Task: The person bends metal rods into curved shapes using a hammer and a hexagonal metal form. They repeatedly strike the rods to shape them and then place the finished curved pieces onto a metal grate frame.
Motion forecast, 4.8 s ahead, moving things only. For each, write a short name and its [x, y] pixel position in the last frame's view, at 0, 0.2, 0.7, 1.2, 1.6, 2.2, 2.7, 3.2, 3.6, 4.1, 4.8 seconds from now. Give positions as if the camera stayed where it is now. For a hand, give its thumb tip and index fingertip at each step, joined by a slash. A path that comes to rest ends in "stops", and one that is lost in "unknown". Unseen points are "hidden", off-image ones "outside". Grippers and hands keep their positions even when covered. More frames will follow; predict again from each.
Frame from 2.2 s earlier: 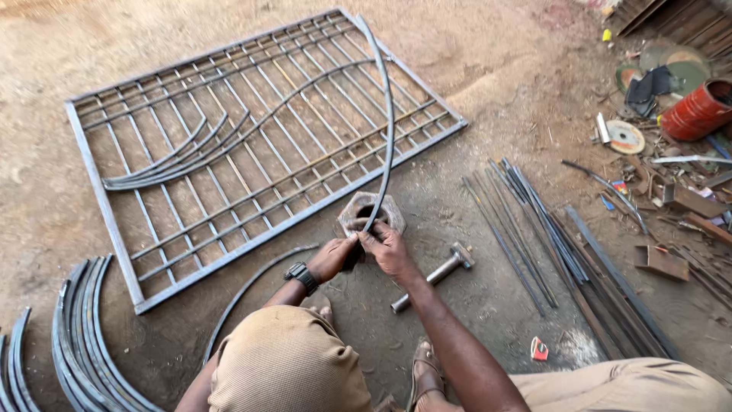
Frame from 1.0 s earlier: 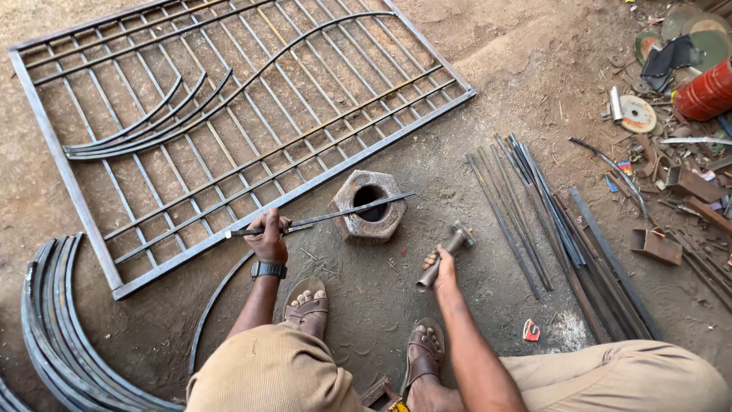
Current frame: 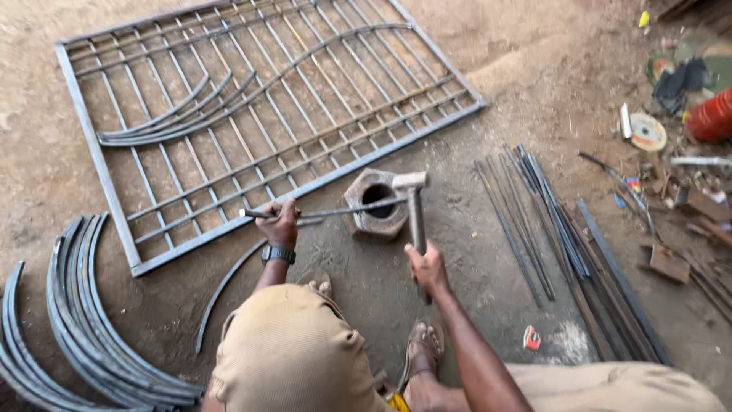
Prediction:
curved steel rod: [327, 213] [323, 207] [323, 215] [322, 214] [316, 216] [315, 215] [311, 212] [308, 215] [298, 218] [286, 229] [328, 156]
metal-handled hammer: [416, 223] [480, 202] [413, 229] [605, 337] [424, 221] [465, 242] [526, 200] [412, 239] [432, 259] [434, 259] [414, 287]
left hand: [291, 200]/[284, 219] [282, 196]/[277, 214] [282, 198]/[276, 217] [278, 196]/[267, 215] [279, 202]/[271, 221] [276, 197]/[268, 217] [273, 191]/[262, 211] [270, 191]/[263, 211] [251, 188]/[249, 205] [216, 209]/[233, 216] [311, 178]/[299, 155]
right hand: [409, 248]/[414, 254] [447, 235]/[445, 236] [398, 251]/[403, 255] [527, 290]/[538, 253] [412, 253]/[418, 264] [431, 251]/[432, 257] [473, 239]/[467, 241] [408, 271]/[421, 270] [417, 289]/[429, 291] [417, 294]/[433, 283] [352, 189]/[357, 137]

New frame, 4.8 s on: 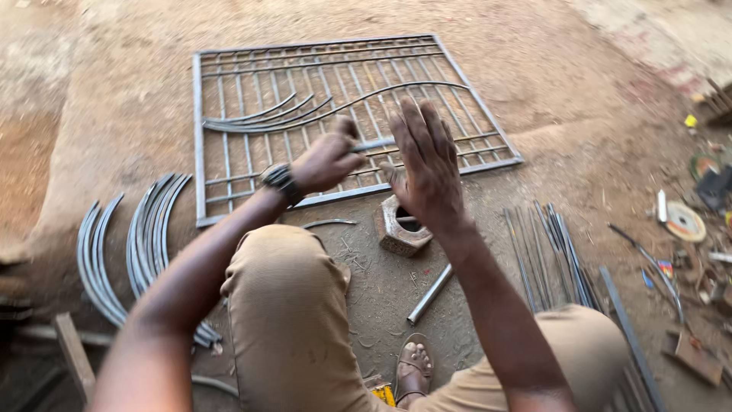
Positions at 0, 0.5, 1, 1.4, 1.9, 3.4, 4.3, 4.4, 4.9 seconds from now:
curved steel rod: [375, 144] [278, 198] [261, 230] [259, 228] [264, 229] [256, 231] [240, 234] stops
left hand: [357, 157]/[353, 139] [252, 222]/[246, 216] [239, 247]/[237, 242] [239, 243]/[237, 240] [239, 243]/[239, 241] [222, 254]/[223, 249] [203, 279]/[197, 273] [203, 281]/[198, 275] [203, 273]/[197, 271]
right hand: [387, 168]/[400, 125] [345, 182]/[351, 185] [341, 211]/[337, 199] [338, 209]/[335, 201] [345, 211]/[340, 204] [338, 214]/[336, 208] [330, 210]/[329, 201] stops

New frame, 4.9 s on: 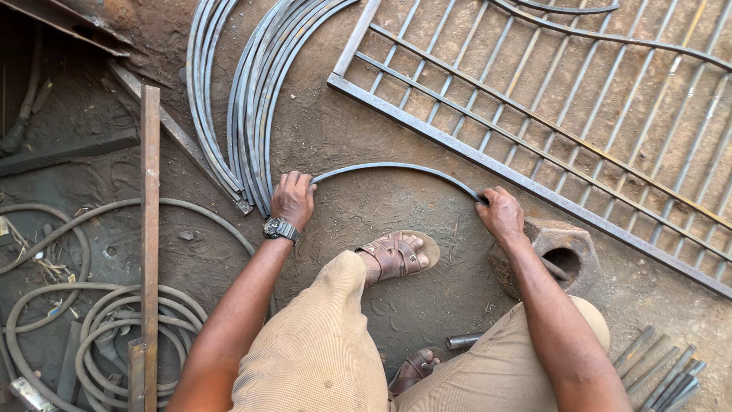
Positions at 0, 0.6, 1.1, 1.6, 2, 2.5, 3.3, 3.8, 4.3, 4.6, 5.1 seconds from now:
curved steel rod: [375, 165] [562, 235] [616, 311] [612, 307] [605, 301] [590, 305] [579, 236] [472, 110] [397, 165] stops
metal-handled hammer: [465, 341] [465, 341] [499, 338] outside [558, 327] outside [580, 382] hidden hidden hidden hidden
left hand: [314, 187]/[310, 180] [478, 202]/[441, 201] [531, 270]/[507, 260] [527, 266]/[503, 251] [521, 262]/[497, 247] [522, 262]/[500, 246] [525, 206]/[497, 199] [355, 126]/[335, 124] [326, 185]/[324, 175] [328, 185]/[327, 175] [336, 187]/[338, 171]
right hand: [477, 206]/[480, 196] outside [493, 338]/[504, 344] outside [535, 340]/[561, 331] outside [612, 353]/[669, 355] [566, 204]/[574, 193] [489, 207]/[492, 197] [489, 208]/[493, 199] [493, 213]/[493, 199]

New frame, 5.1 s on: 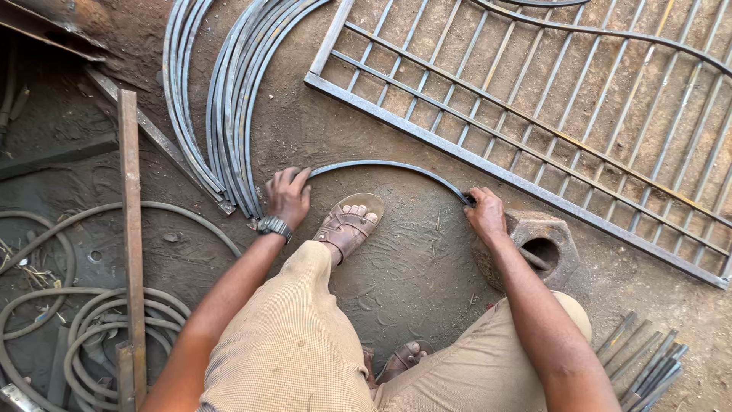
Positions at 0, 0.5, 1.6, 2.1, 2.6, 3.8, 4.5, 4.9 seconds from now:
curved steel rod: [368, 162] [373, 165] [369, 172] [368, 173] [365, 169] [355, 172] [350, 172] [368, 145]
left hand: [307, 186]/[308, 170] [320, 172]/[323, 169] [348, 177]/[353, 171] [350, 173]/[352, 171] [326, 174]/[331, 169] [281, 203]/[281, 192] [282, 203]/[282, 192] [297, 174]/[294, 162]

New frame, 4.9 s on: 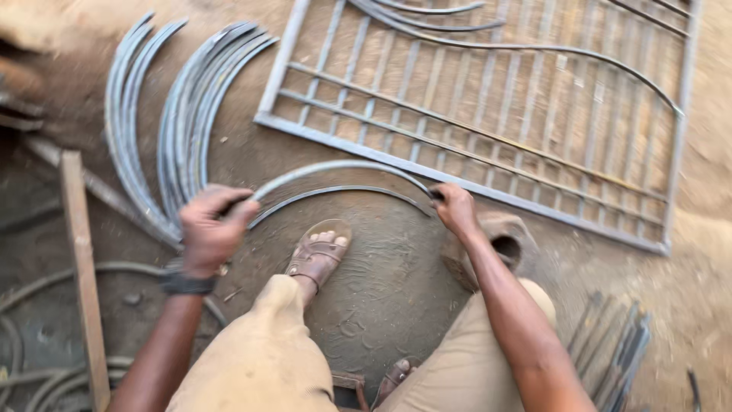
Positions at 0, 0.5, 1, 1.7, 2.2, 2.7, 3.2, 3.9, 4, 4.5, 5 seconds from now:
curved steel rod: [320, 166] [544, 89] [556, 204] [514, 220] [515, 218] [508, 198] [505, 188] [505, 182] [500, 180] [544, 93] [468, 18]
metal-handled hammer: hidden [564, 383] [485, 323] [491, 334] [597, 363] [513, 368] [513, 338] [498, 319] [498, 329] [519, 332] [519, 332]
left hand: [251, 205]/[248, 193] [482, 135]/[468, 147] [545, 175]/[512, 160] [534, 191]/[509, 181] [535, 188]/[509, 178] [528, 169]/[501, 159] [524, 155]/[495, 146] [523, 145]/[494, 140] [518, 144]/[489, 137] [517, 83]/[488, 111] [538, 111]/[533, 136]
right hand: [427, 200]/[428, 187] [456, 254]/[474, 233] [477, 344]/[491, 343] [491, 342]/[497, 335] [587, 357]/[603, 370] [510, 370]/[514, 366] [507, 341]/[522, 349] [497, 337]/[517, 329] [492, 339]/[506, 327] [547, 294]/[565, 284] [485, 210]/[478, 196]

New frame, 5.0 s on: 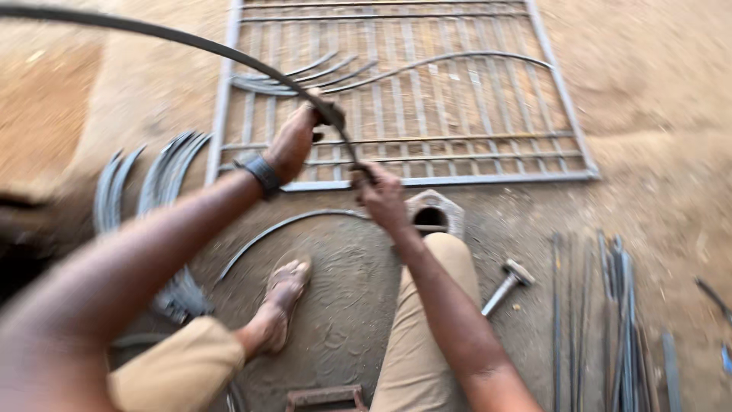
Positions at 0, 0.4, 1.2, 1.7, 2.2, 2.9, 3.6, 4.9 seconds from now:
curved steel rod: [246, 59] [243, 212] [273, 227] [273, 225] [278, 227] [282, 223] stops
left hand: [305, 87]/[334, 106] [178, 271]/[180, 258] [232, 269]/[228, 259] [227, 267]/[226, 260] [228, 270]/[228, 263] [239, 259]/[239, 253] [246, 260]/[244, 251] [270, 228]/[273, 223]
right hand: [356, 172]/[351, 166] [351, 207]/[350, 205] [365, 214]/[366, 206] [362, 215]/[361, 205] [370, 219]/[368, 208] [363, 218]/[360, 205] [364, 212]/[358, 205] [355, 213]/[353, 201]

